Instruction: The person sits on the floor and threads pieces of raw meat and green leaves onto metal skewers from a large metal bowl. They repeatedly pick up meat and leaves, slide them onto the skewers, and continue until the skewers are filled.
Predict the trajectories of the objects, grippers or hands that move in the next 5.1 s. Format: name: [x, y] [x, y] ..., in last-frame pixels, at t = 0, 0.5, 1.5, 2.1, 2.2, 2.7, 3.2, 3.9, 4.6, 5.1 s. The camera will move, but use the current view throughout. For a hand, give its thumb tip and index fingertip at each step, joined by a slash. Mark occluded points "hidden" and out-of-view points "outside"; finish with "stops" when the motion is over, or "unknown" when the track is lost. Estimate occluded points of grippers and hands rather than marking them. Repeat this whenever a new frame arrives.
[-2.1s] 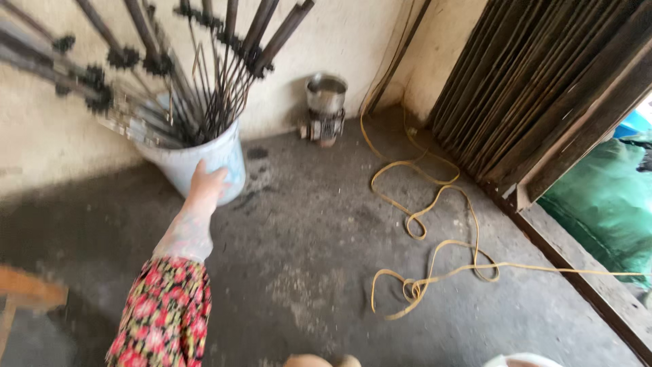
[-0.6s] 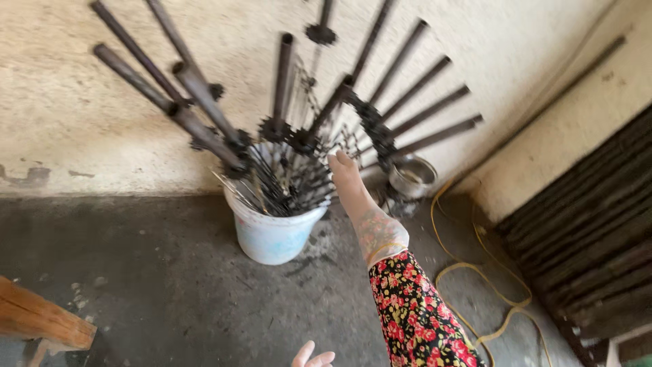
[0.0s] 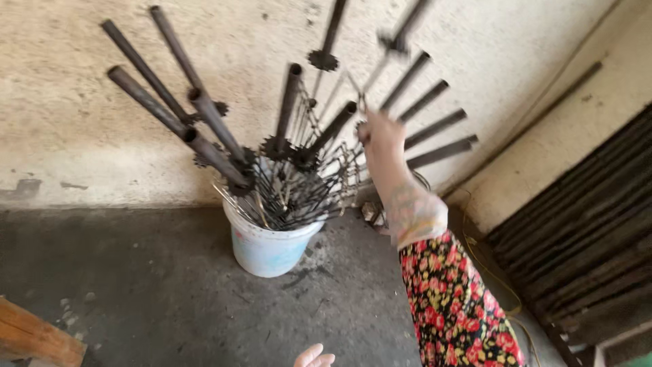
three-pronged metal skewer: [379, 69] [447, 130] outside outside outside outside outside outside outside outside
right hand: [366, 111]/[364, 114] [577, 35]/[576, 89] outside outside outside outside outside outside outside outside

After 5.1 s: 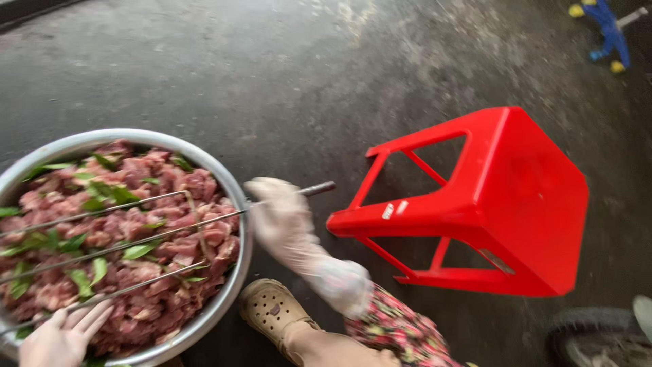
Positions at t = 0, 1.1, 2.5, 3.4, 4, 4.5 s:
three-pronged metal skewer: [153, 239] [83, 272] [173, 222] [184, 223] [194, 252] [198, 254]
left hand: [59, 307]/[90, 298] outside [62, 318]/[48, 310] outside outside outside
right hand: [255, 214]/[256, 195] [180, 249]/[188, 235] [251, 240]/[252, 233] [276, 239]/[276, 230] [267, 247]/[268, 239] [266, 251]/[268, 246]

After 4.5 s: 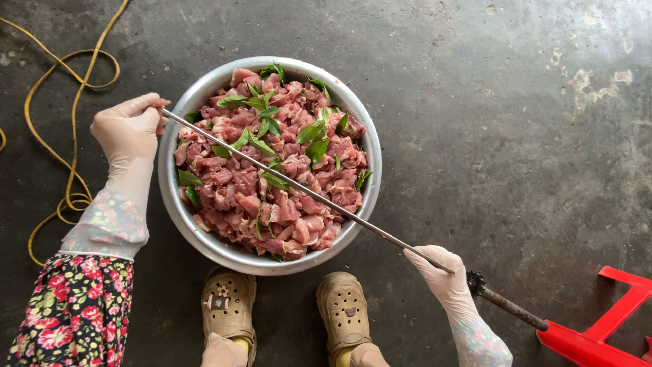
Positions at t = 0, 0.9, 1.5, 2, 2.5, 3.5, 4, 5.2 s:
three-pronged metal skewer: [351, 216] [348, 213] [361, 220] [351, 212] [360, 216] [355, 216] [365, 220] [370, 233]
piece of raw meat: [160, 112] [187, 124] [179, 120] [239, 143] [249, 148] hidden hidden hidden
piece of raw meat: hidden hidden hidden hidden [182, 132] [239, 146] [259, 155] [262, 160]
left hand: [154, 111]/[163, 97] [167, 118]/[183, 119] [174, 117]/[181, 101] [227, 181]/[225, 172] [178, 136]/[184, 124] [225, 152]/[230, 143] [201, 153]/[205, 148] [174, 124]/[182, 113]
right hand: [409, 256]/[412, 252] [408, 255]/[410, 250] [414, 259]/[417, 254] [415, 260]/[417, 254] [421, 260]/[422, 255] [413, 259]/[416, 255] [420, 261]/[423, 256] [422, 273]/[424, 267]

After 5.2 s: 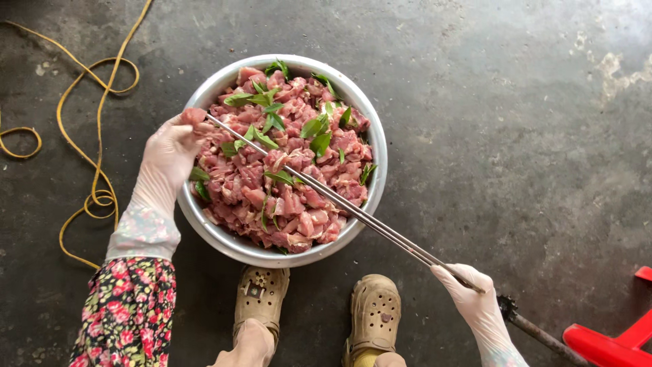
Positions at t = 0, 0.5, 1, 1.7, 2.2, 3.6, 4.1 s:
three-pronged metal skewer: [382, 230] [381, 230] [381, 227] [375, 211] [373, 213] [376, 220] [376, 222]
piece of raw meat: [194, 118] [196, 113] [215, 119] [262, 139] [263, 141] hidden hidden
green leaf: [230, 148] [230, 148] [230, 148] [230, 148] [230, 148] hidden [217, 136]
left hand: [187, 126]/[194, 114] [198, 118]/[200, 105] [223, 129]/[227, 114] [218, 148]/[219, 142] [212, 114]/[215, 112] [222, 106]/[240, 107] [218, 138]/[216, 139]

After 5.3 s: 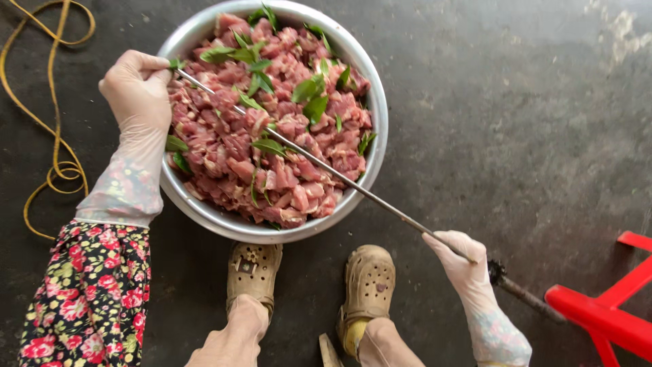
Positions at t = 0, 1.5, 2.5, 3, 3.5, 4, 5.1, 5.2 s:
three-pronged metal skewer: [365, 193] [359, 189] [367, 190] [368, 190] [359, 182] [364, 187] [352, 180] [354, 181]
green leaf: [175, 65] [219, 95] [228, 94] [230, 93] [239, 90] [239, 101] [235, 91] [236, 92]
piece of raw meat: hidden [182, 74] [222, 99] [222, 99] hidden hidden hidden hidden
piece of raw meat: hidden hidden [155, 59] [178, 60] [228, 88] [229, 97] [224, 90] [224, 91]
green leaf: [269, 147] [269, 147] [269, 147] [269, 147] [264, 143] [163, 72] [197, 76] [200, 76]
left hand: [170, 66]/[170, 64] [185, 86]/[196, 70] [163, 72]/[165, 58] [187, 75]/[189, 50] [259, 144]/[246, 136] [160, 74]/[157, 67] [197, 113]/[197, 102] [221, 151]/[231, 143]

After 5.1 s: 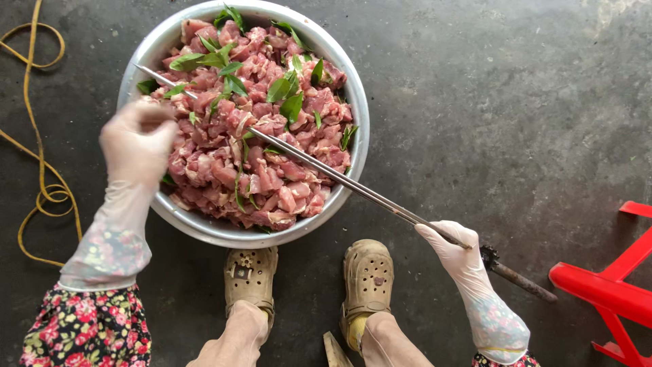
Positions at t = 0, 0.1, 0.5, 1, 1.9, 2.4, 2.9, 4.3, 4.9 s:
three-pronged metal skewer: [344, 180] [346, 181] [346, 179] [355, 189] [351, 186] [351, 180] [356, 184] [357, 191] [361, 189]
green leaf: [217, 102] [219, 103] [217, 103] [219, 116] hidden hidden hidden hidden hidden
green leaf: [176, 91] [180, 91] [178, 90] [180, 107] hidden hidden hidden hidden hidden
piece of raw meat: hidden hidden [219, 171] [133, 76] [191, 101] [200, 94] [202, 99] [199, 110] [215, 110]
piece of raw meat: hidden hidden hidden hidden hidden hidden hidden [135, 85] [199, 102]
left hand: [179, 129]/[178, 118] [208, 164]/[218, 154] [222, 170]/[223, 167] [136, 86]/[139, 71] [209, 176]/[213, 164] [205, 166]/[205, 155] [184, 149]/[184, 146] [132, 77]/[137, 70] [202, 149]/[200, 148]

